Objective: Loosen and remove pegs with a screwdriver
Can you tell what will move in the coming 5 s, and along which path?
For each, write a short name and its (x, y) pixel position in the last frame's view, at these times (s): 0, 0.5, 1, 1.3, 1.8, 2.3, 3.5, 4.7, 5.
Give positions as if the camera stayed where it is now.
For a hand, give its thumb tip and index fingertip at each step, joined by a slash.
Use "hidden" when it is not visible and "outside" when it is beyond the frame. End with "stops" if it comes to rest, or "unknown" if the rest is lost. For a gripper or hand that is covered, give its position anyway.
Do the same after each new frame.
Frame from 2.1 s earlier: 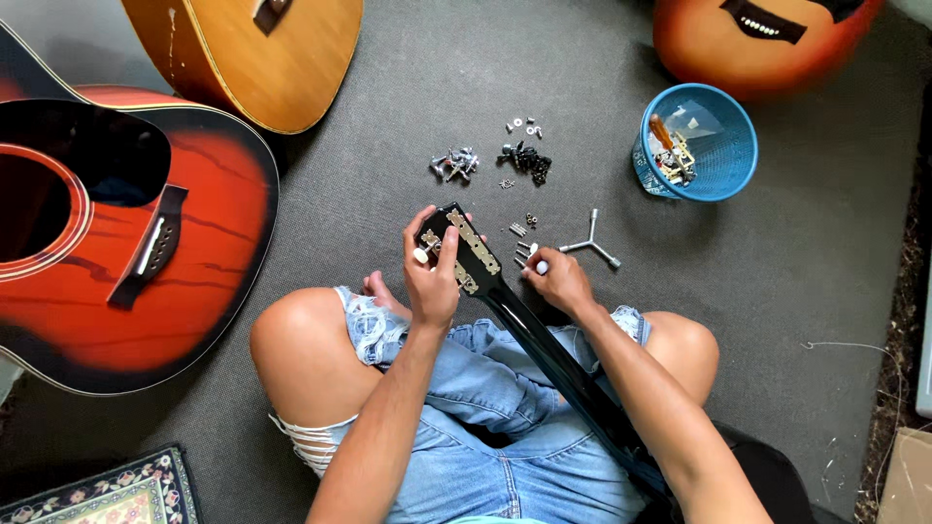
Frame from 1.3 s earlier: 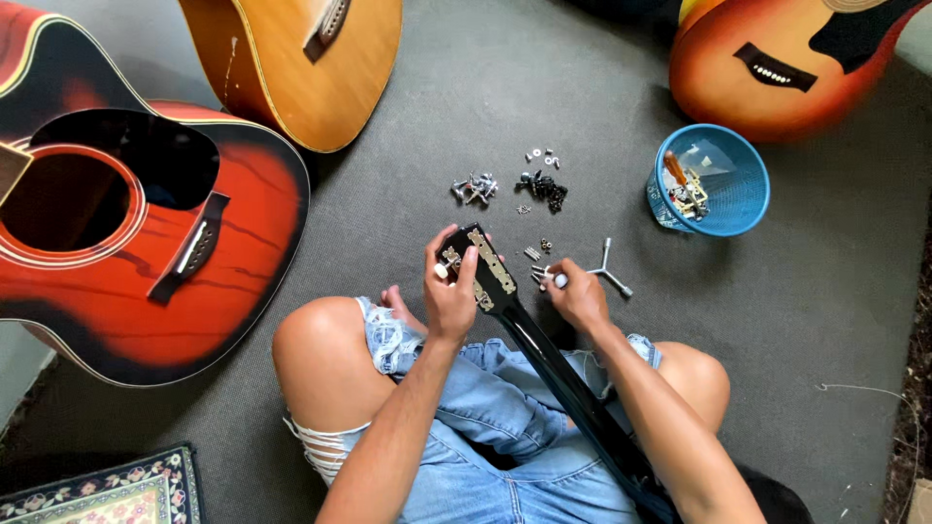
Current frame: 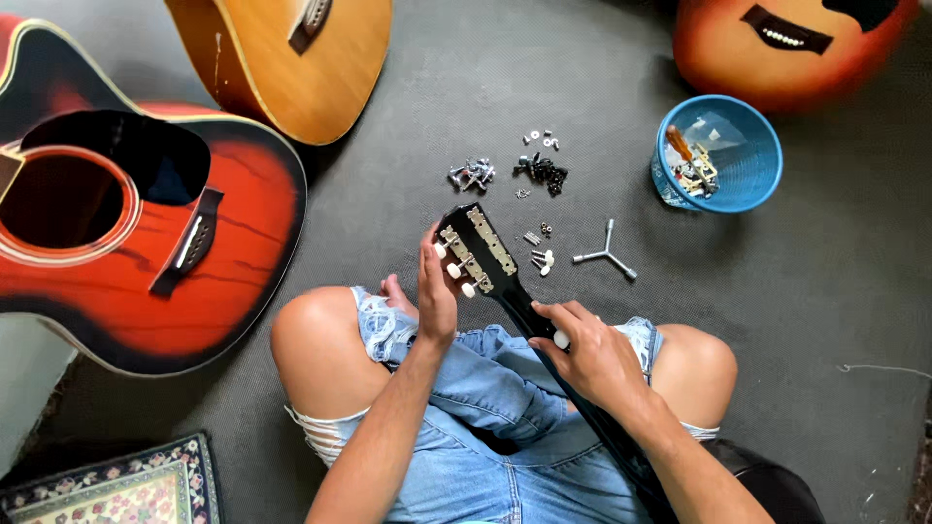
black guitar: (600, 418) (596, 414) (586, 405) (590, 412) (580, 402) (585, 410) (586, 405) (575, 388) (574, 390)
stars-and-stripes screwdriver: (561, 339) (559, 341) (556, 340) (557, 337) (557, 338) (556, 336) (563, 322) (535, 280) (531, 280)
left hand: (420, 244)/(441, 216) (437, 243)/(436, 231) (437, 251)/(441, 236) (429, 249)/(439, 235) (427, 239)/(451, 266) (425, 256)/(455, 263) (480, 258)/(481, 246) (477, 255)/(489, 282) (475, 256)/(488, 282)
right hand: (538, 344)/(536, 312) (537, 344)/(533, 312) (530, 343)/(535, 308) (529, 342)/(533, 308) (534, 342)/(530, 310) (534, 343)/(530, 311) (547, 331)/(539, 291) (532, 276)/(550, 259) (527, 278)/(545, 262)

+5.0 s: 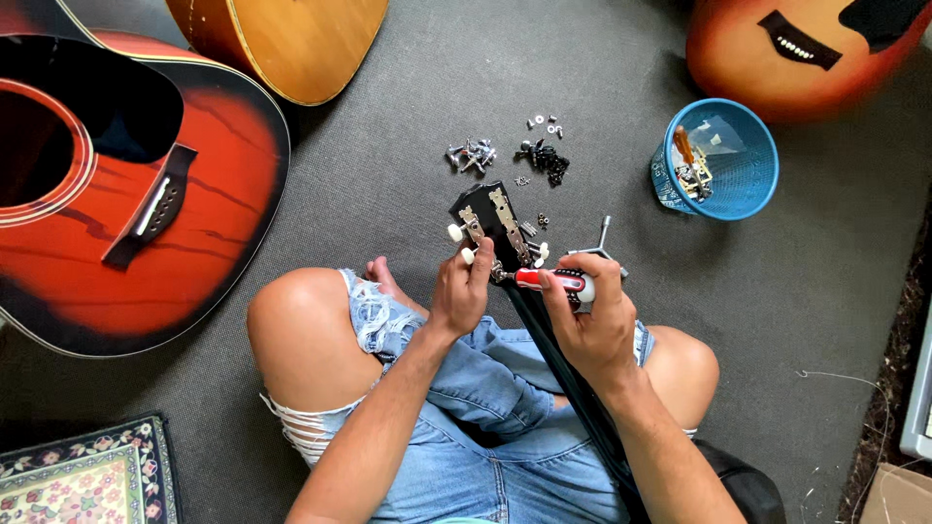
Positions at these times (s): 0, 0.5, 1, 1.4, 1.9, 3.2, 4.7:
stars-and-stripes screwdriver: (550, 281) (550, 279) (524, 296) (526, 298) (530, 297) (543, 284) (531, 283)
left hand: (484, 247)/(491, 274) (485, 247)/(492, 271) (481, 252)/(493, 269) (481, 256)/(489, 258) (482, 257)/(499, 271) (504, 273)/(493, 246) (509, 277)/(493, 240)
right hand: (547, 278)/(567, 262) (533, 271)/(564, 266) (513, 299)/(528, 288) (519, 308)/(536, 292) (514, 307)/(529, 280) (538, 295)/(547, 274) (527, 300)/(530, 271)

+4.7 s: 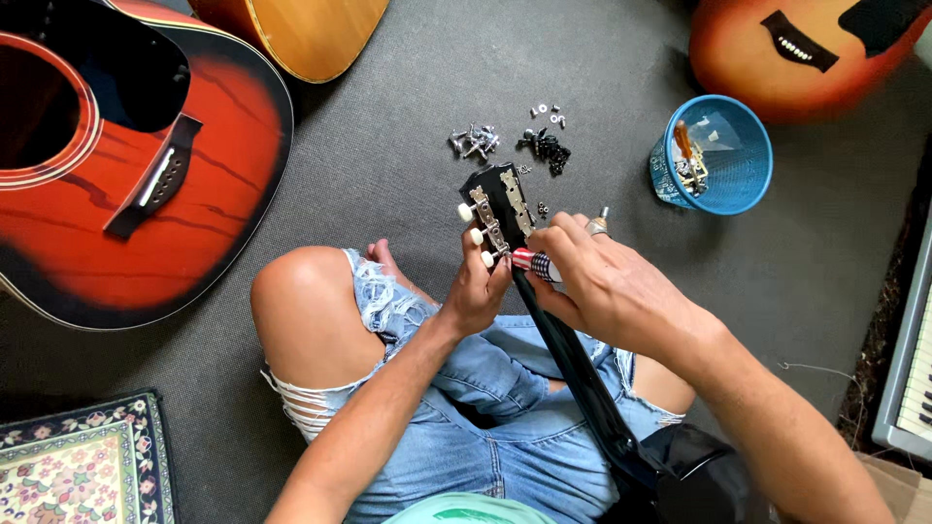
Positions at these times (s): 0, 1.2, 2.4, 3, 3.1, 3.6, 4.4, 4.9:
stars-and-stripes screwdriver: (534, 262) (560, 253) (563, 256) (578, 244) (575, 246) (566, 246) (555, 260) (552, 264)
right hand: (530, 279)/(535, 250) (548, 257)/(566, 231) (549, 267)/(573, 234) (572, 251)/(593, 220) (567, 252)/(588, 220) (558, 256)/(579, 223) (544, 269)/(553, 243) (549, 275)/(554, 234)

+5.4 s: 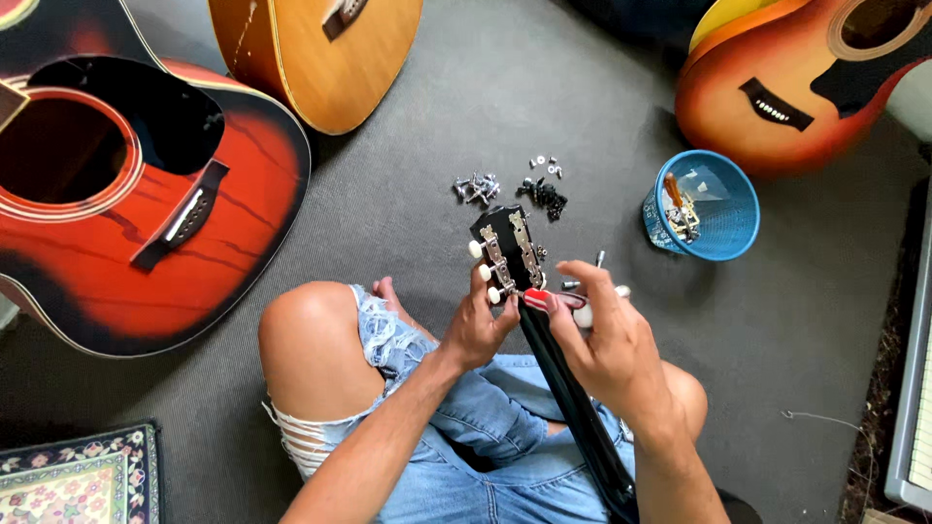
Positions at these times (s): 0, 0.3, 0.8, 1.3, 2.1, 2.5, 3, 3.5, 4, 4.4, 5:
stars-and-stripes screwdriver: (553, 304) (554, 308) (553, 306) (556, 302) (559, 294) (601, 296) (546, 308) stops
right hand: (551, 305)/(559, 266) (553, 305)/(562, 270) (548, 315)/(564, 268) (549, 301)/(572, 264) (550, 302)/(569, 276) (610, 272)/(606, 273) (522, 304)/(526, 292) stops

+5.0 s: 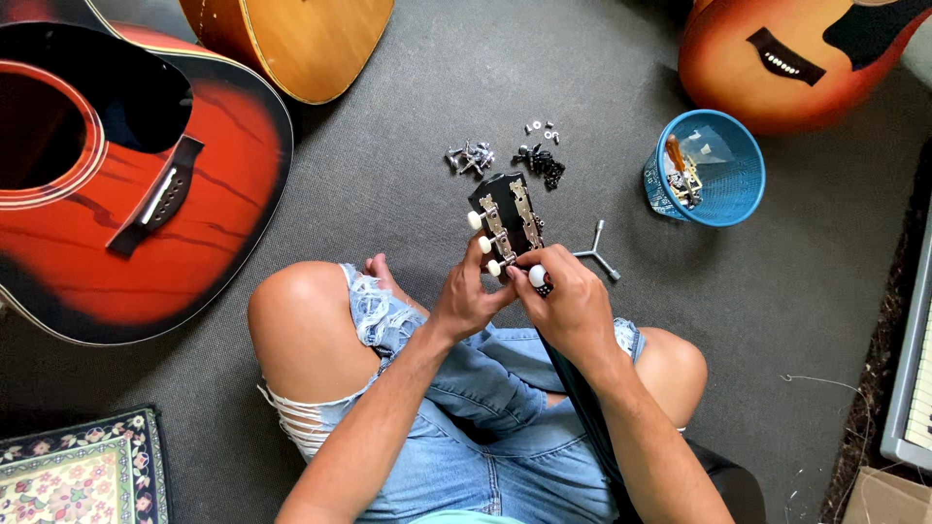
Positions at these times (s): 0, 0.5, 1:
stars-and-stripes screwdriver: (540, 279) (548, 271) (590, 263)
right hand: (515, 270)/(521, 263) (525, 268)/(530, 258) (590, 250)/(606, 225)

